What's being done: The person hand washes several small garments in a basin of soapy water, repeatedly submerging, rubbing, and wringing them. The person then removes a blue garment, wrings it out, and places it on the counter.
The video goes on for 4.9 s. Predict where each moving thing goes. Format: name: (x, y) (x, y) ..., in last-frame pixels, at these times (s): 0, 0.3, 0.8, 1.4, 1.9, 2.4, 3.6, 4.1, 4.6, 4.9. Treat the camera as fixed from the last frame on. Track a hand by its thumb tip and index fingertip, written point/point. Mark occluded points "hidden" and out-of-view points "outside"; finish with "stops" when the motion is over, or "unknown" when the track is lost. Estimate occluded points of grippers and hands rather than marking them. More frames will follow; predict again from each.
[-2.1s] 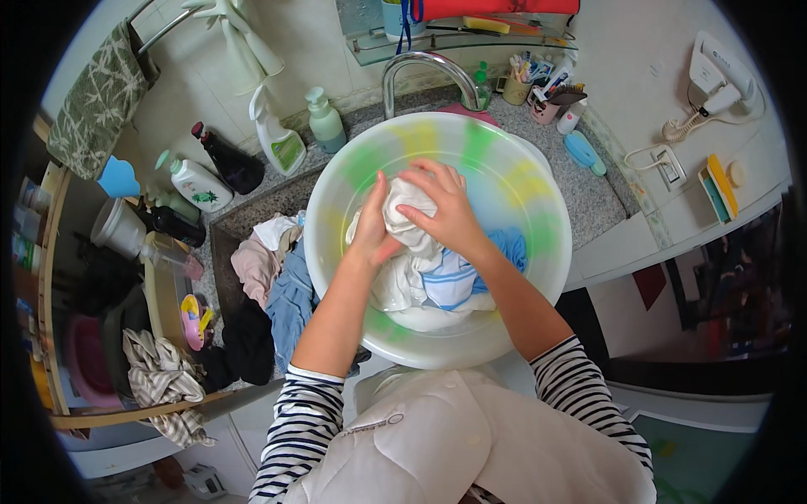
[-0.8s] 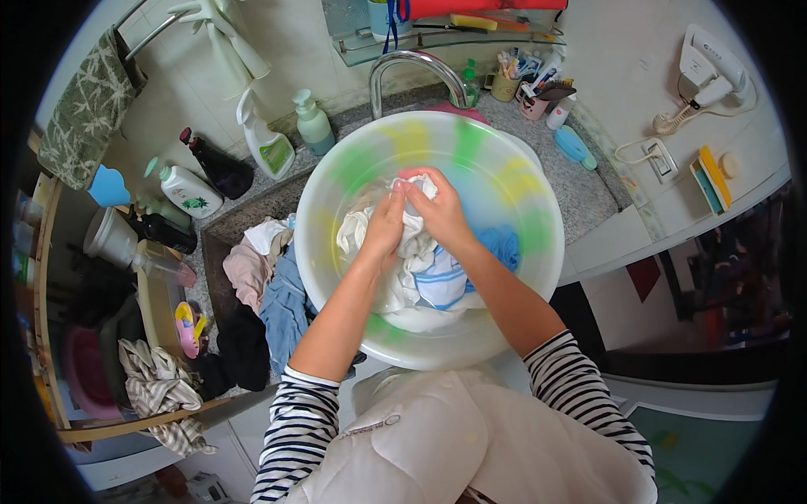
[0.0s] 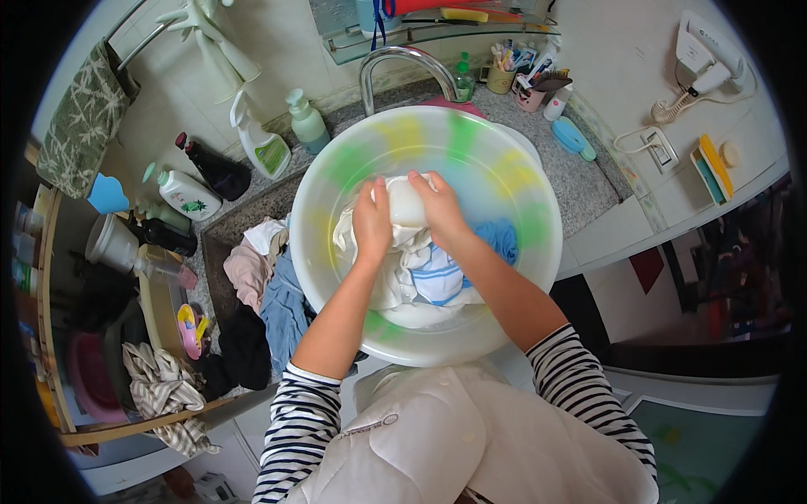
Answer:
white garment: (401, 249) (403, 249) (390, 272) (401, 260) (400, 267) (404, 239) (390, 239) (393, 229) stops
white soap bar: (405, 202) (408, 204) (382, 189) (413, 215) (393, 191) (371, 195) (187, 326) stops
left hand: (382, 182)/(384, 188) (390, 183)/(407, 182) (351, 181)/(380, 181) (401, 184)/(405, 187) (379, 182)/(411, 181) (372, 186)/(384, 182) (329, 224)/(336, 208) (377, 161)/(371, 162) (377, 191)/(365, 182) (377, 192)/(373, 166)
right hand: (415, 174)/(409, 180) (420, 172)/(416, 183) (367, 219)/(362, 191) (412, 177)/(401, 183) (389, 194)/(400, 170) (419, 172)/(415, 179) (420, 155)/(414, 162) (451, 194)/(443, 179) (417, 198)/(418, 209) (420, 190)/(424, 210)

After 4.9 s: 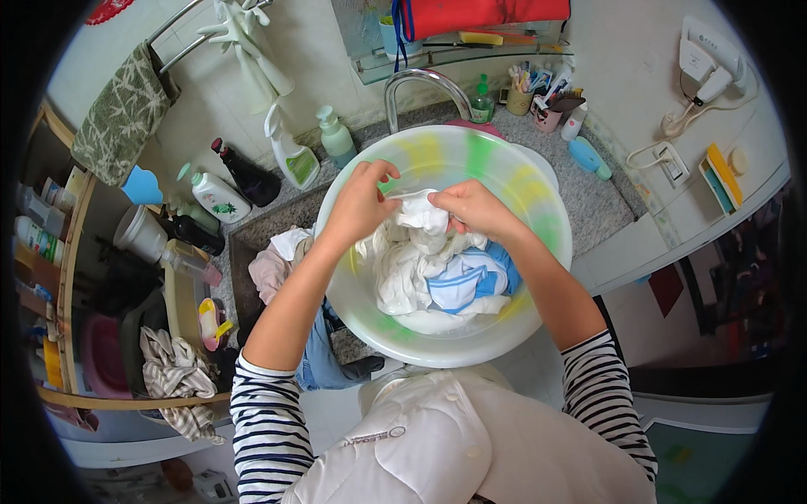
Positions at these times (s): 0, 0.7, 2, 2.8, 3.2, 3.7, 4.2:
white garment: (412, 239) (421, 240) (429, 230) (427, 233) (429, 224) (440, 227) (425, 244)
left hand: (396, 202)/(393, 178) (398, 196)/(411, 194) (434, 193)/(428, 188) (414, 182)/(410, 186) (409, 176)/(405, 181) (464, 256)/(470, 216) (438, 204)/(444, 176)
right hand: (434, 201)/(438, 219) (464, 207)/(459, 209) (471, 201)/(454, 182) (498, 188)/(488, 176) (492, 169)/(479, 168) (473, 167)/(458, 163) (446, 206)/(429, 186)

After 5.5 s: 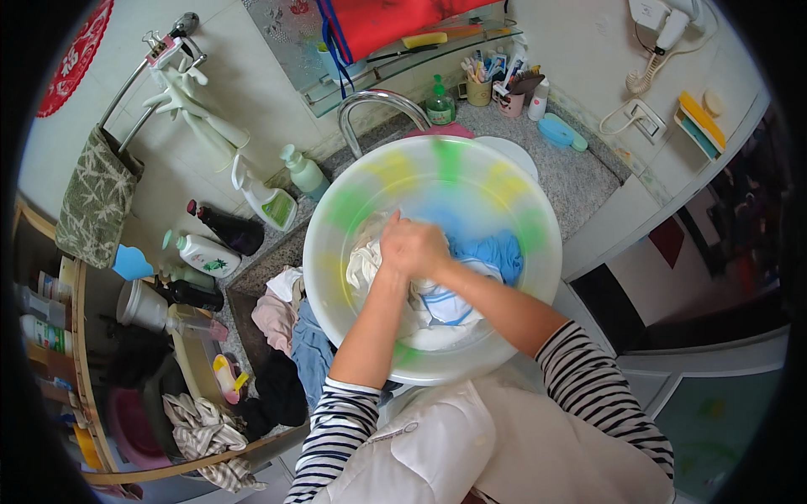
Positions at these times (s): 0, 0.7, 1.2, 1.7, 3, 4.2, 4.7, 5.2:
white garment: (401, 277) (417, 257) (418, 252) (412, 277) (406, 260) (415, 265) (409, 262) (413, 259)
left hand: (393, 209)/(408, 222) (381, 210)/(403, 209) (379, 208)/(404, 206) (410, 210)/(423, 217) (359, 199)/(370, 221) (395, 206)/(407, 208) stops
right hand: (389, 244)/(397, 248) (461, 201)/(464, 205) (404, 217)/(405, 212) (396, 240)/(398, 232) (415, 227)/(406, 218) (398, 232)/(401, 231) (388, 245)/(386, 243) (400, 226)/(401, 227)

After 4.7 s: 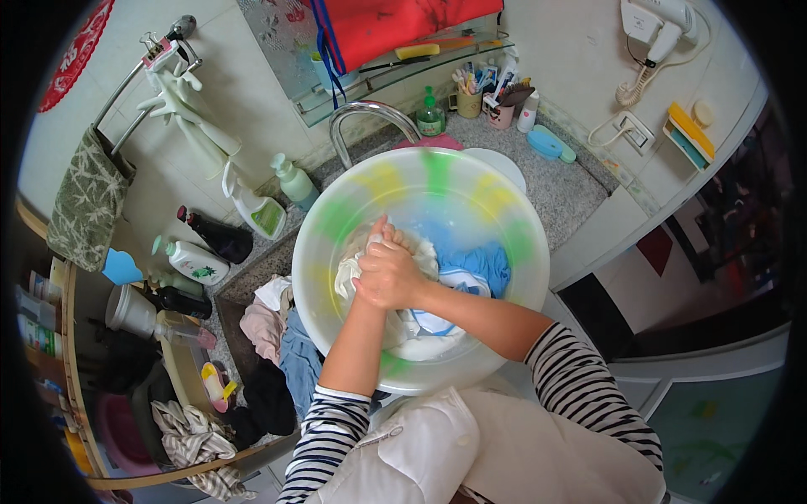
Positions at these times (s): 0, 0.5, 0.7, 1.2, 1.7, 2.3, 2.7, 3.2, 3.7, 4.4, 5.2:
white garment: (401, 271) (405, 268) (400, 287) (404, 269) (408, 280) (406, 268) (408, 258) (403, 274) (403, 291) (407, 281) (401, 281)
left hand: (387, 214)/(398, 222) (388, 214)/(399, 223) (382, 214)/(395, 225) (394, 208)/(404, 211) (394, 216)/(407, 211) (376, 208)/(396, 214) (391, 210)/(400, 215) (382, 210)/(400, 217) (391, 217)/(402, 224) (392, 209)/(405, 213) (375, 226)/(393, 221)
right hand: (381, 253)/(380, 252) (394, 235)/(394, 236) (386, 239)/(388, 240) (401, 205)/(402, 212) (391, 239)/(393, 237) (398, 228)/(408, 225) (412, 194)/(414, 195) (392, 227)/(398, 216) (386, 246)/(383, 243) (393, 236)/(395, 234) (371, 265)/(373, 258)

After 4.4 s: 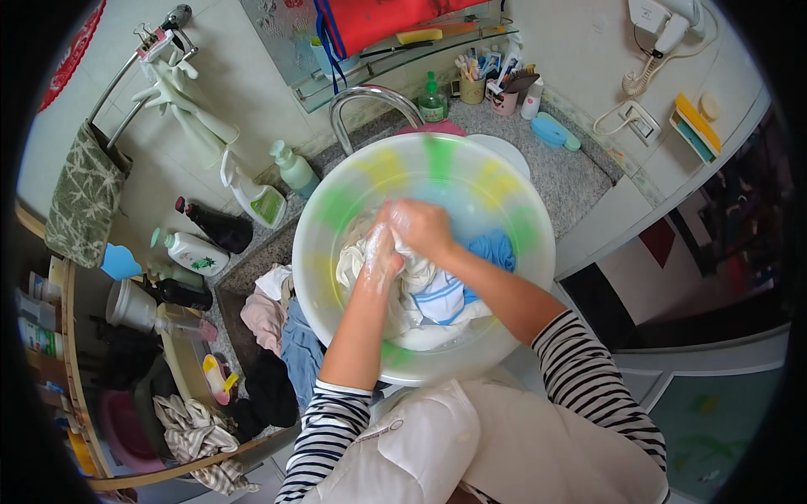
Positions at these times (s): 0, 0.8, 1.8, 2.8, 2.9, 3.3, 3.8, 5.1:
white garment: (406, 271) (400, 271) (403, 259) (405, 247) (401, 256) (400, 261) stops
left hand: (389, 196)/(403, 201) (372, 215)/(390, 209) (379, 188)/(397, 209) (358, 210)/(369, 208) (343, 210)/(356, 204) (413, 212)/(419, 217) (405, 220)/(409, 226) (390, 205)/(393, 191)
right hand: (390, 225)/(393, 223) (369, 255)/(371, 248) (399, 209)/(406, 210) (434, 187)/(432, 187) (434, 185)/(430, 187) (411, 212)/(405, 211) (409, 220)/(417, 213) (400, 201)/(408, 201)

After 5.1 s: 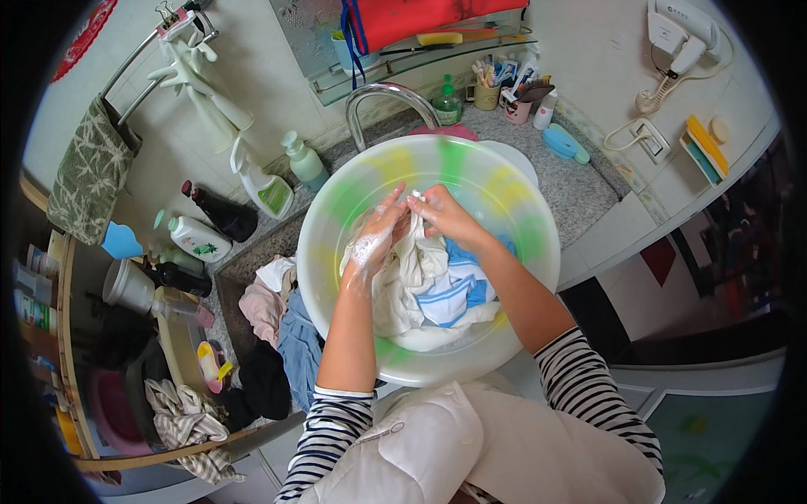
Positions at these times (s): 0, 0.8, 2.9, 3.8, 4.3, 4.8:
white garment: (406, 262) (398, 279) (403, 276) (413, 248) (413, 260) (408, 280)
left hand: (401, 204)/(405, 190) (377, 204)/(391, 207) (399, 209)/(407, 215) (394, 198)/(400, 196) (382, 199)/(392, 221) (391, 208)/(402, 215)
right hand: (411, 200)/(419, 201) (373, 257)/(372, 250) (389, 255)/(386, 243) (415, 194)/(419, 186) (396, 228)/(402, 227) (389, 243)/(392, 237)

